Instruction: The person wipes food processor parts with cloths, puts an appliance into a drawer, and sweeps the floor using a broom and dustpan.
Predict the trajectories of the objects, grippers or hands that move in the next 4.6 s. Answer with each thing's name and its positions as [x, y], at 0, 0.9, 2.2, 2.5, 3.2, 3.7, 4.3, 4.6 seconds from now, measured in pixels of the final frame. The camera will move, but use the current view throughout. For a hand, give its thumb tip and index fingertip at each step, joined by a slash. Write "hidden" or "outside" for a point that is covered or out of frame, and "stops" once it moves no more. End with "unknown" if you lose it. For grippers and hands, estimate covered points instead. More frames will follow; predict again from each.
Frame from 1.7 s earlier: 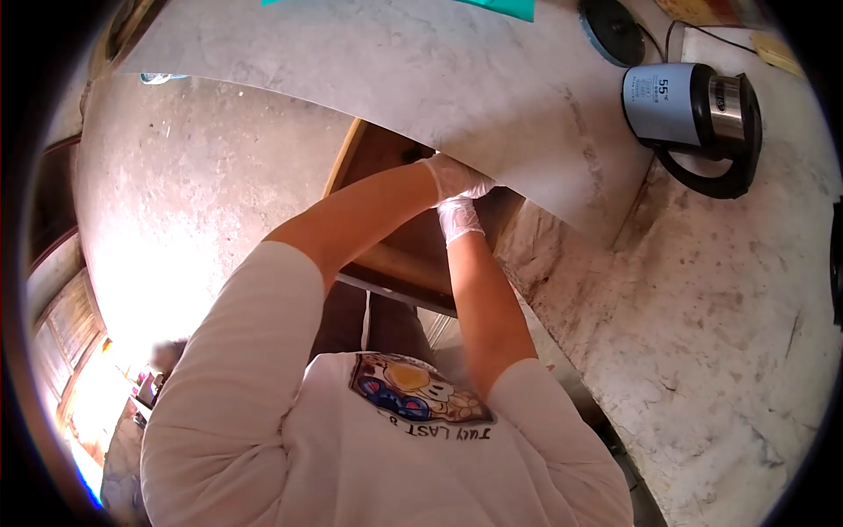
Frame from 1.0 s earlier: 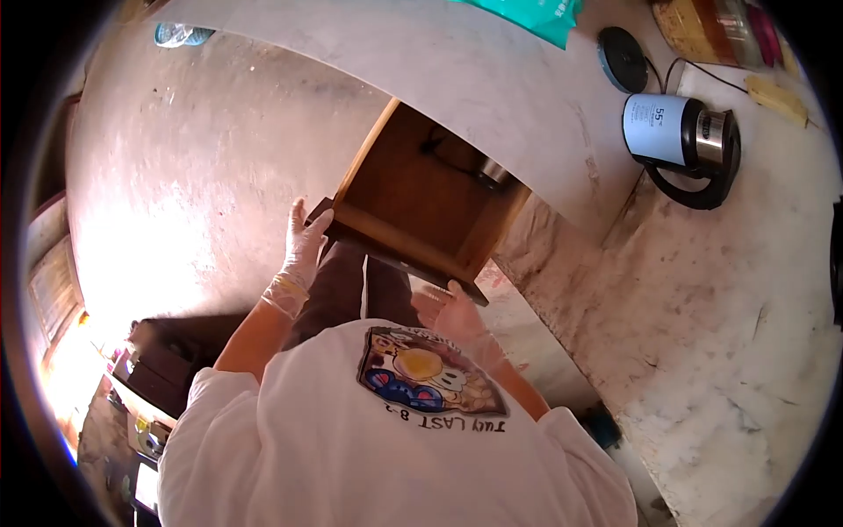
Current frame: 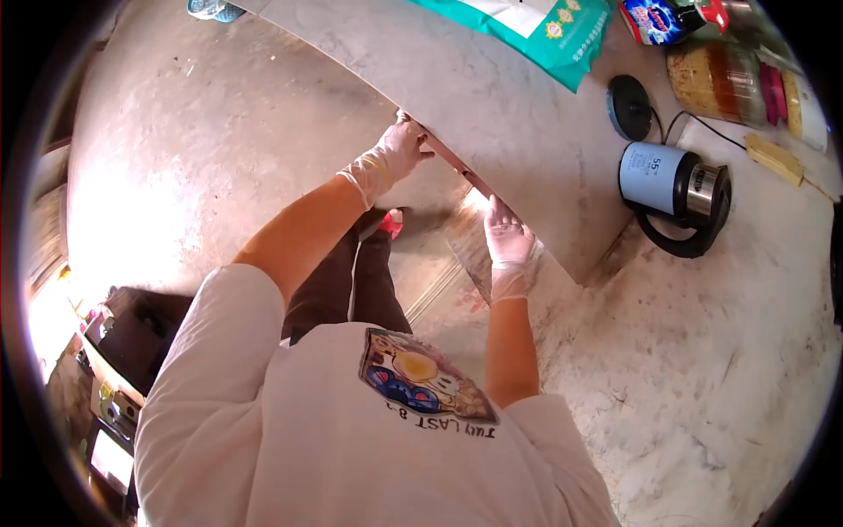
wooden drawer: [452, 161] [436, 150] [445, 193] [439, 192] [434, 200] [440, 188] hidden hidden
left hand: [433, 128]/[431, 111] [431, 116]/[427, 112] [410, 151]/[410, 148] [413, 165]/[414, 156] [414, 175]/[413, 160] [437, 132]/[446, 132] [426, 141]/[428, 139] [422, 139]/[422, 136]
right hand: [526, 214]/[514, 198] [461, 165]/[450, 167] [433, 191]/[420, 193] [427, 193]/[421, 198] [433, 189]/[427, 189] [483, 167]/[477, 168] [486, 191]/[480, 192] [490, 203]/[485, 204]

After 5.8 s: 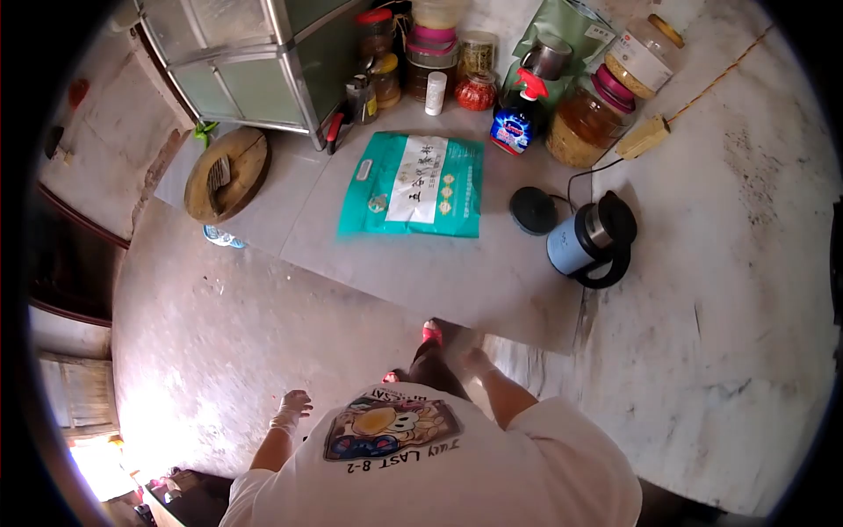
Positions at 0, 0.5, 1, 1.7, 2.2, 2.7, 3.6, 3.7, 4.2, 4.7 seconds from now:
teal food pouch: [416, 183] [416, 183] [416, 183] [416, 183] [438, 152] [464, 117] [396, 78] stops
left hand: [306, 395]/[305, 391] [296, 412]/[298, 409] [307, 412]/[307, 407] [318, 429]/[319, 424] [311, 434]/[313, 432] [238, 379]/[240, 376] [251, 391]/[253, 390] [249, 396]/[252, 396] [217, 429]/[222, 430] [241, 470]/[243, 474]
right hand: [460, 361]/[463, 359] [467, 387]/[471, 384] [462, 369]/[464, 366] [407, 247]/[403, 212] [429, 180]/[435, 171] [442, 137]/[455, 132] [358, 127]/[365, 120] [342, 132]/[344, 135] [214, 185]/[221, 197] [145, 258]/[151, 269]

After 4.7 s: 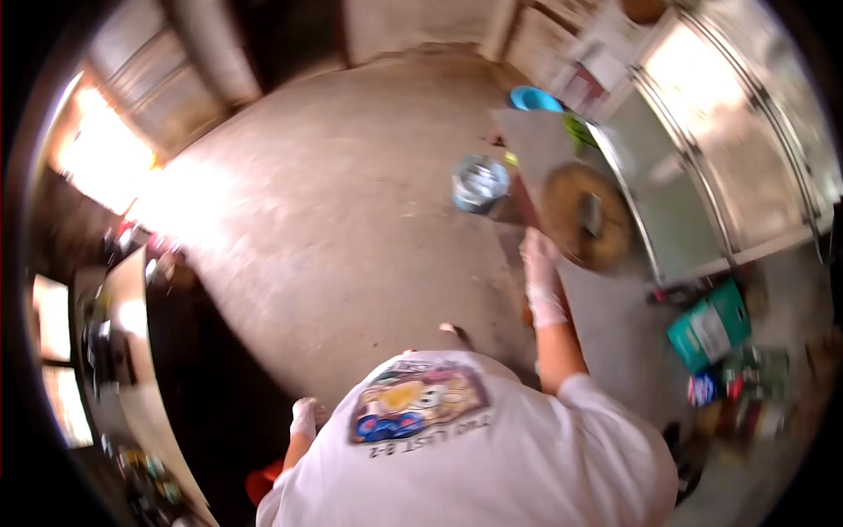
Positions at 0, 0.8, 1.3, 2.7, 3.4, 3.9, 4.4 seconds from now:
left hand: [317, 404]/[315, 408] [288, 294]/[289, 296] [257, 274]/[259, 277] [209, 177]/[210, 182] [225, 143]/[227, 144] [244, 101]/[247, 106] [297, 66]/[298, 69]
right hand: [536, 232]/[530, 248] [509, 46]/[497, 47] [335, 8]/[326, 17] outside outside outside outside

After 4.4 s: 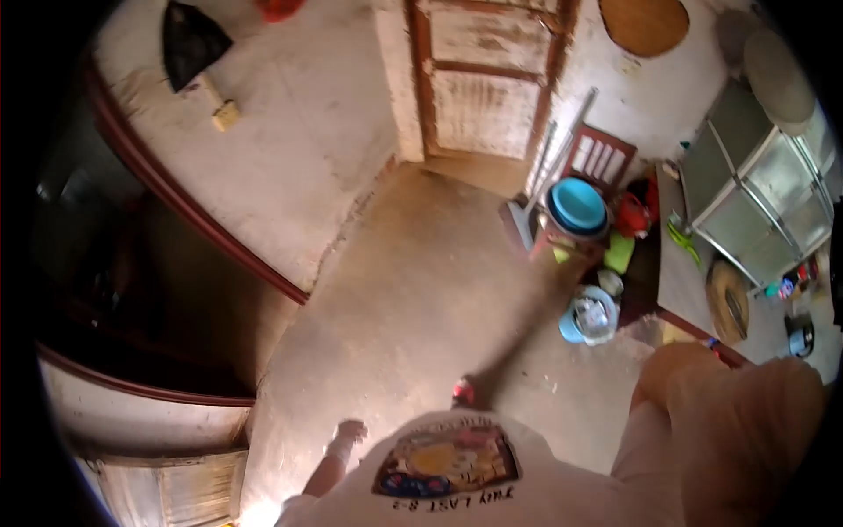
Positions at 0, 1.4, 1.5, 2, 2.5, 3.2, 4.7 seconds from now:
long-handled broom: [553, 165] [553, 165] [553, 165] [569, 139] [541, 148] [480, 193] [441, 258]
long-handled dustpan: [514, 221] [514, 221] [514, 221] [514, 221] [514, 221] [514, 221] [488, 165]
left hand: [355, 426]/[361, 427] [417, 186]/[416, 192] [415, 180]/[413, 185] [433, 142]/[429, 146] [482, 109]/[481, 110] [545, 122]/[557, 125] [495, 115]/[497, 119]
right hand: [673, 477]/[679, 465] [571, 140]/[565, 141] [582, 128]/[573, 129] [591, 111]/[582, 116] [560, 102]/[557, 109] [491, 145]/[488, 144] [412, 192]/[414, 197]

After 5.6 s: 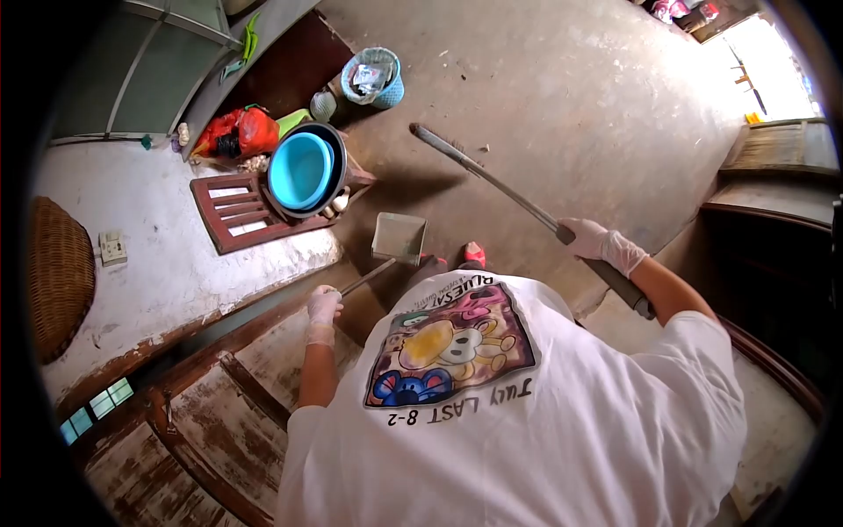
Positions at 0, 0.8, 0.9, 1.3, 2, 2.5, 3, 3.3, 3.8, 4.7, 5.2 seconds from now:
long-handled broom: [520, 202] [612, 168] [603, 144] [514, 115] [497, 75] [511, 95] [631, 109] [601, 110] [622, 77] [607, 55] [722, 118]
long-handled dustpan: [398, 240] [424, 128] [422, 110] [411, 85] [404, 80] [412, 73] [436, 79] [443, 79] [444, 72] [445, 82] [502, 60]
left hand: [337, 294]/[336, 291] [362, 164]/[361, 161] [363, 144]/[363, 142] [375, 98]/[376, 99] [368, 103]/[369, 103] [371, 101]/[371, 101] [368, 116]/[369, 114] [374, 117]/[373, 115] [371, 111]/[372, 108] [366, 119]/[365, 114] [411, 84]/[408, 80]
right hand: [567, 248]/[562, 230] [605, 198]/[607, 200] [593, 161]/[593, 165] [518, 143]/[524, 148] [545, 100]/[542, 97] [545, 117]/[549, 115] [636, 129]/[638, 132] [593, 125]/[593, 127] [641, 106]/[638, 106] [627, 85]/[622, 84] [717, 126]/[717, 129]

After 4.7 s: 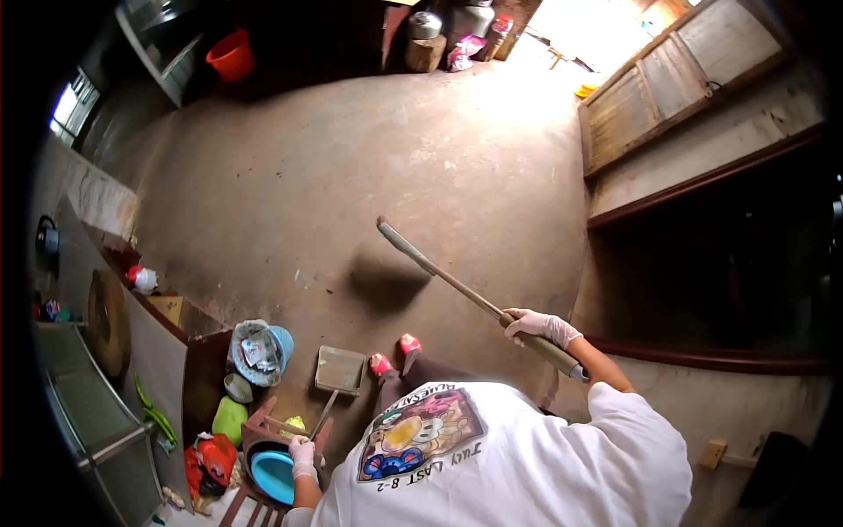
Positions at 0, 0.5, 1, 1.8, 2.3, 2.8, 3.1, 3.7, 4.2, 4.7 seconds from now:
long-handled broom: [472, 295] [587, 199] [569, 180] [600, 116] [580, 107] [596, 96] [591, 94] [579, 86] [595, 86] [579, 84]
long-handled dustpan: [340, 373] [364, 331] [410, 256] [425, 185] [457, 161] [486, 129] stops
left hand: [311, 444]/[307, 440] [330, 422]/[325, 420] [375, 347]/[366, 343] [401, 249]/[390, 244] [446, 187]/[439, 189] [479, 148]/[468, 147] [483, 150]/[474, 149] stops
right hand: [508, 334]/[499, 319] [586, 216]/[587, 217] [568, 199]/[568, 199] [602, 128]/[602, 128] [581, 116]/[580, 120] [612, 111]/[608, 110] [590, 103]/[590, 105] [614, 100]/[602, 101] [595, 93]/[597, 93] [614, 98]/[602, 96]

